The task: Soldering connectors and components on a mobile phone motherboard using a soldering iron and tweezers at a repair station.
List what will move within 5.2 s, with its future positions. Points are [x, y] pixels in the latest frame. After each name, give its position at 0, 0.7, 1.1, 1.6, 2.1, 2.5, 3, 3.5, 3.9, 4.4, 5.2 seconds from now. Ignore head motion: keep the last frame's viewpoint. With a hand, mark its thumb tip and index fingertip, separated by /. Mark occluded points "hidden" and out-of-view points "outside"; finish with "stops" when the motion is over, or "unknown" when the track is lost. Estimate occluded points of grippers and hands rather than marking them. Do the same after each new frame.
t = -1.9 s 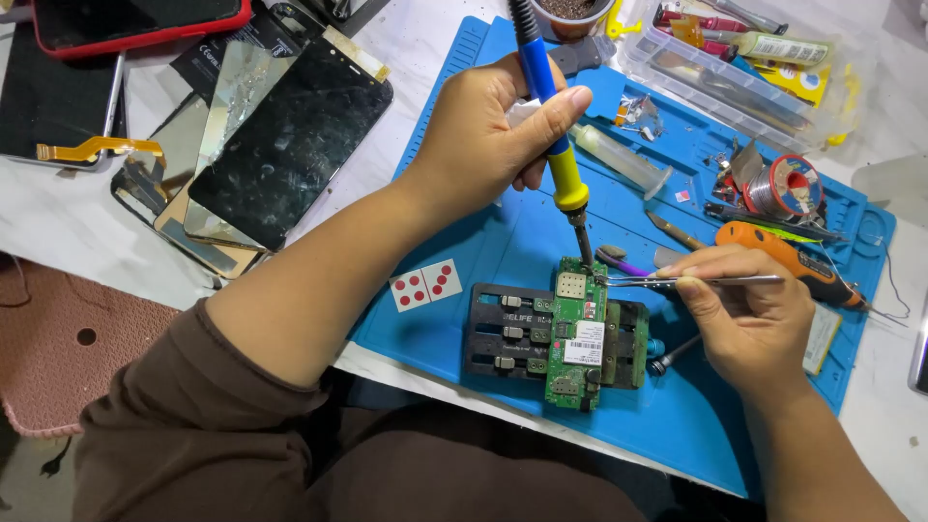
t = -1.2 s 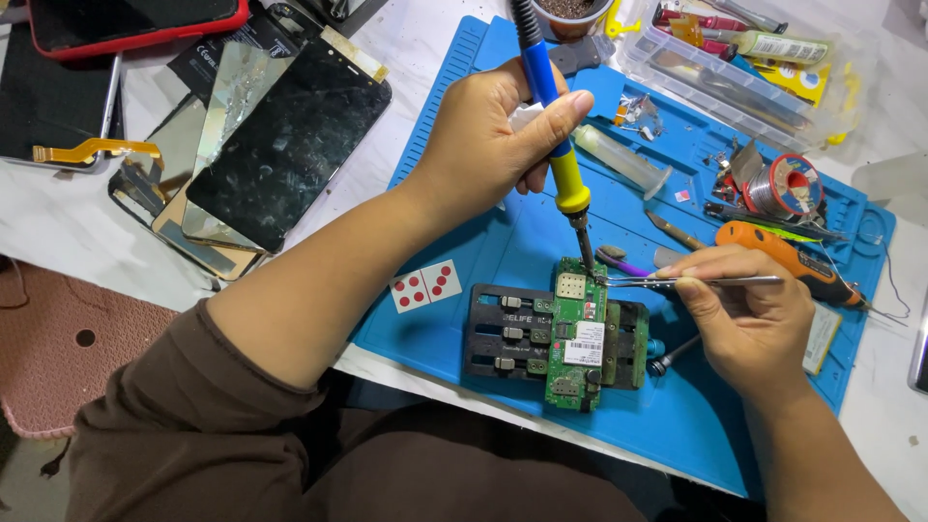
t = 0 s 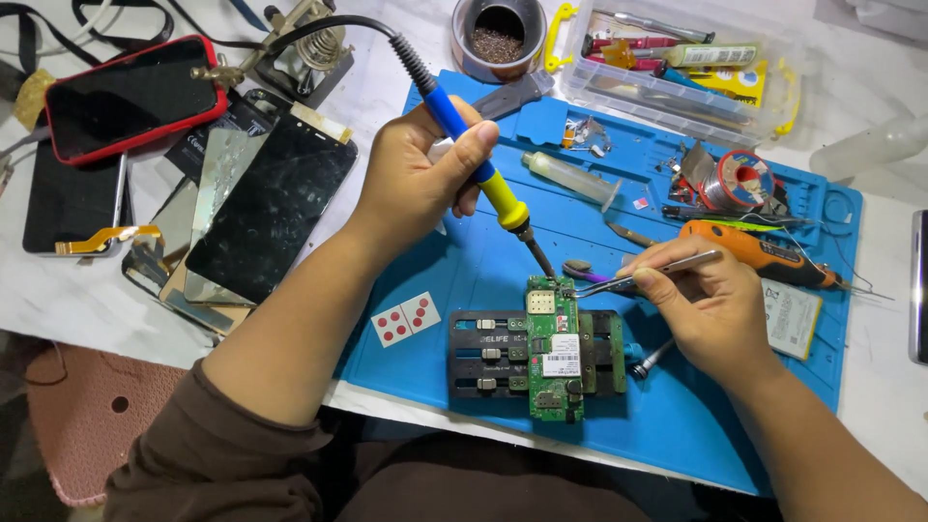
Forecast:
blue and yellow soldering iron: [487, 178] [502, 186] [499, 180] [492, 173] [502, 180] [488, 178] [455, 75] [437, 65] [431, 72] [469, 86] [470, 88]
metal tweezers: [647, 274] [650, 276] [650, 280] [652, 280] [651, 279] [651, 281] [697, 358] hidden hidden hidden hidden
left hand: [494, 134]/[484, 143] [509, 144]/[499, 150] [504, 132]/[491, 145] [496, 124]/[489, 134] [507, 135]/[495, 143] [487, 122]/[481, 151] [442, 85]/[441, 70] [432, 81]/[429, 63] [428, 84]/[424, 69] [480, 97]/[476, 83] [487, 111]/[479, 89]
right hand: [638, 274]/[640, 272] [638, 281]/[643, 275] [640, 287]/[645, 278] [640, 289]/[645, 278] [639, 287]/[642, 278] [638, 277]/[643, 278] [674, 372]/[654, 376] [643, 298]/[642, 277] [647, 298]/[640, 276] [636, 303]/[624, 286] [625, 302]/[623, 292]

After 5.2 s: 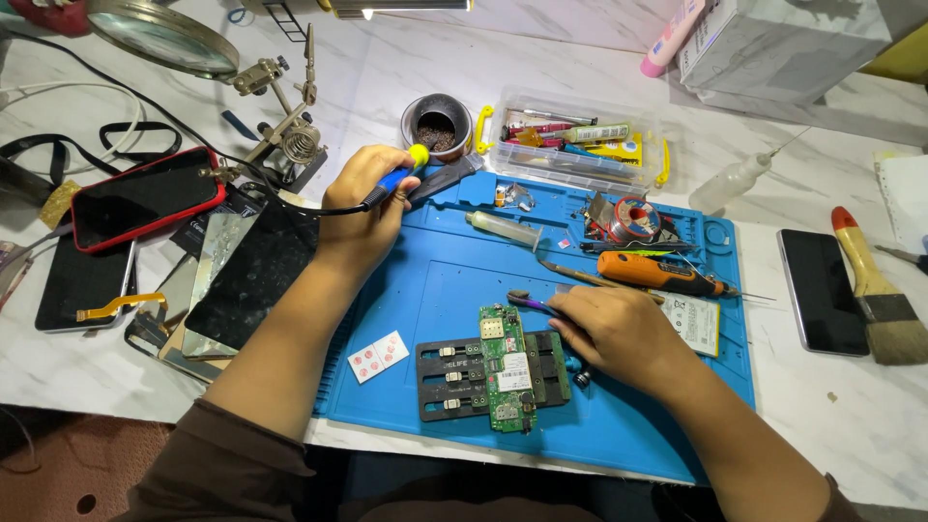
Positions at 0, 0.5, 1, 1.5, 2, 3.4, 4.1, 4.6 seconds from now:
blue and yellow soldering iron: [407, 164] [389, 175] [419, 221] [421, 234] [423, 247] [418, 245] [437, 236] [427, 242]
metal tweezers: hidden hidden [593, 296] [600, 304] [591, 319] [588, 321] [589, 323] [597, 313]
left hand: [421, 178]/[414, 164] [377, 174]/[379, 169] [411, 184]/[419, 203] [422, 196]/[422, 207] [423, 208]/[432, 220] [401, 213]/[412, 218] [425, 217]/[433, 211] [409, 204]/[422, 224]
right hand: [552, 316]/[550, 309] [560, 303]/[567, 304] [579, 299]/[589, 295] [582, 310]/[594, 300] [568, 327]/[583, 311] [568, 323]/[583, 315] [564, 320]/[569, 317] [577, 311]/[579, 309]

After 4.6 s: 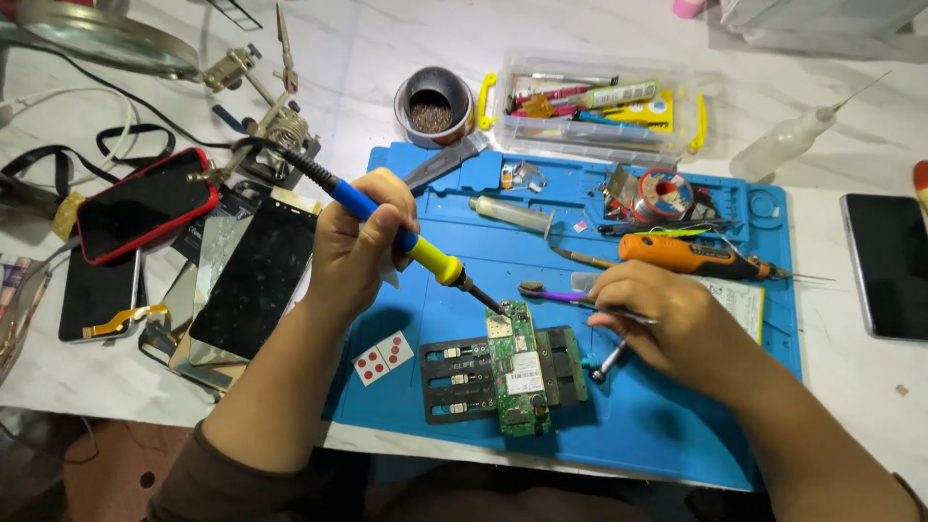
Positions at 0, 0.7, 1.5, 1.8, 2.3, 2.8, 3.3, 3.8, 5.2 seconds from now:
blue and yellow soldering iron: [415, 246] [430, 247] [438, 244] [441, 244] [435, 241] [430, 250] [412, 245] [425, 247] [428, 245]
metal tweezers: [615, 312] [588, 313] [588, 298] [588, 296] [606, 295] [608, 298] [658, 275] outside [781, 249]
left hand: [390, 206]/[409, 225] [414, 205]/[424, 230] [425, 207]/[434, 227] [431, 208]/[437, 228] [418, 201]/[429, 222] [414, 211]/[416, 232] [395, 202]/[405, 219] [409, 206]/[415, 230] [408, 206]/[415, 222]
right hand: [591, 310]/[594, 308] [561, 313]/[570, 314] [563, 298]/[575, 303] [567, 294]/[573, 299] [580, 296]/[588, 297] [584, 306]/[597, 301] [662, 266]/[639, 272] outside [758, 254]/[760, 241]

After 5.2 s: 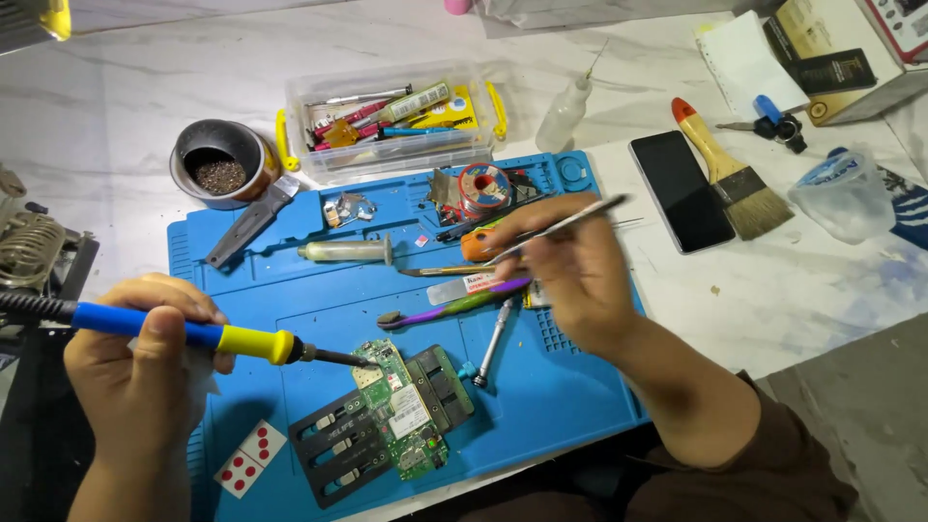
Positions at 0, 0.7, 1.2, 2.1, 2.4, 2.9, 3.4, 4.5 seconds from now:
blue and yellow soldering iron: [222, 338] [214, 337] [208, 342] [231, 320] stops
metal tweezers: [548, 232] [512, 316] [486, 377] [424, 330] [426, 324] stops
left hand: [170, 309]/[200, 317] [162, 302]/[197, 320] [164, 311]/[190, 321] [189, 285]/[215, 283] [194, 292]/[225, 292] [183, 300]/[223, 295] [191, 303]/[230, 294] [187, 297]/[222, 294]
right hand: [532, 243]/[530, 230] [775, 365]/[808, 359] [461, 378]/[454, 368] [413, 343]/[407, 339] [418, 334]/[417, 329] stops

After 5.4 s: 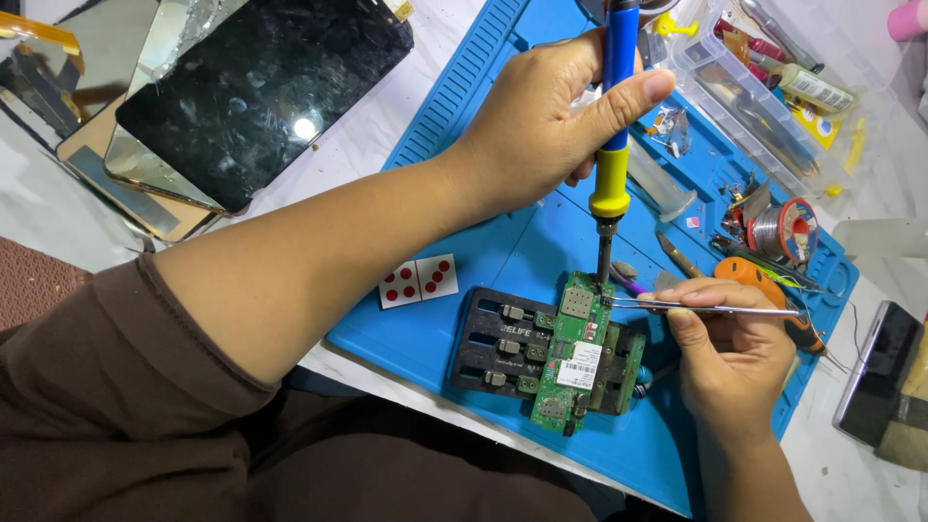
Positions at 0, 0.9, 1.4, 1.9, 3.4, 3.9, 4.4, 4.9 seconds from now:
left hand: [663, 84]/[624, 107] [666, 100]/[635, 117] [663, 95]/[629, 119] [668, 98]/[625, 119] [670, 95]/[636, 114] [678, 110]/[632, 117] [658, 96]/[632, 108] [659, 98]/[638, 118]

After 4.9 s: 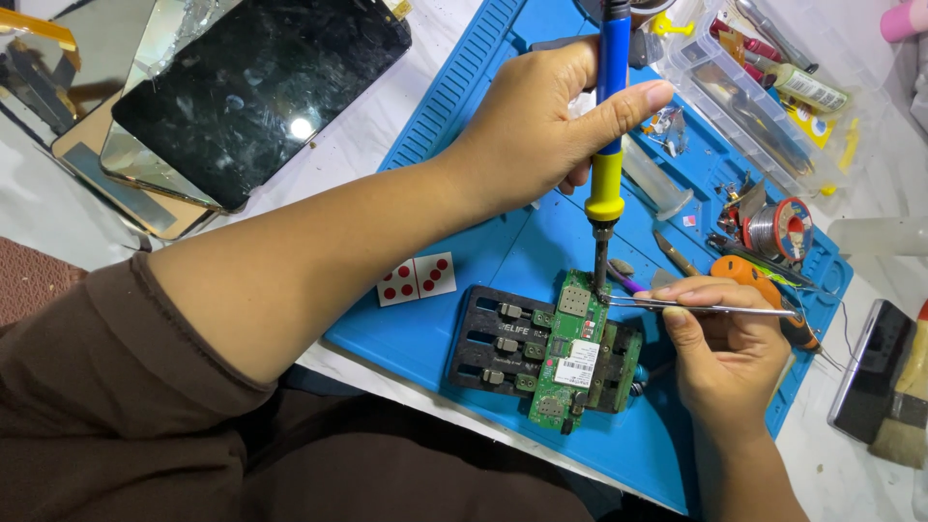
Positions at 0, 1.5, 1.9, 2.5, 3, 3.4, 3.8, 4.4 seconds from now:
blue and yellow soldering iron: [608, 154] [607, 158] [609, 159] outside outside outside outside [627, 32]
left hand: [658, 97]/[637, 117] [666, 101]/[623, 121] [666, 101]/[629, 114] [611, 4]/outside [632, 37]/outside [664, 25]/outside outside outside

